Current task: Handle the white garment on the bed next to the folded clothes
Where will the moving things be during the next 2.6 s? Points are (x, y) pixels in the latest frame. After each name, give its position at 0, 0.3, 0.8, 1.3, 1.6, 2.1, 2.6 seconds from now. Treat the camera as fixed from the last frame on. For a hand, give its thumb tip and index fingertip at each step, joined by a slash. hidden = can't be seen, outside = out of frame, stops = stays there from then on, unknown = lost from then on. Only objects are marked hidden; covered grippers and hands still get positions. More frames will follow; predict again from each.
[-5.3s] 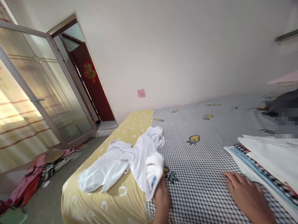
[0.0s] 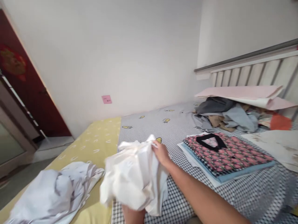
cream-white shirt: (134, 174) (150, 170) (149, 173) (151, 172) (146, 169) (53, 181) (61, 189)
right hand: (151, 147)/(149, 146) (174, 164)/(172, 164) (172, 165)/(171, 168) (176, 161)/(177, 154) (178, 160)/(181, 154) (173, 165)/(175, 159) (174, 168)/(172, 166)

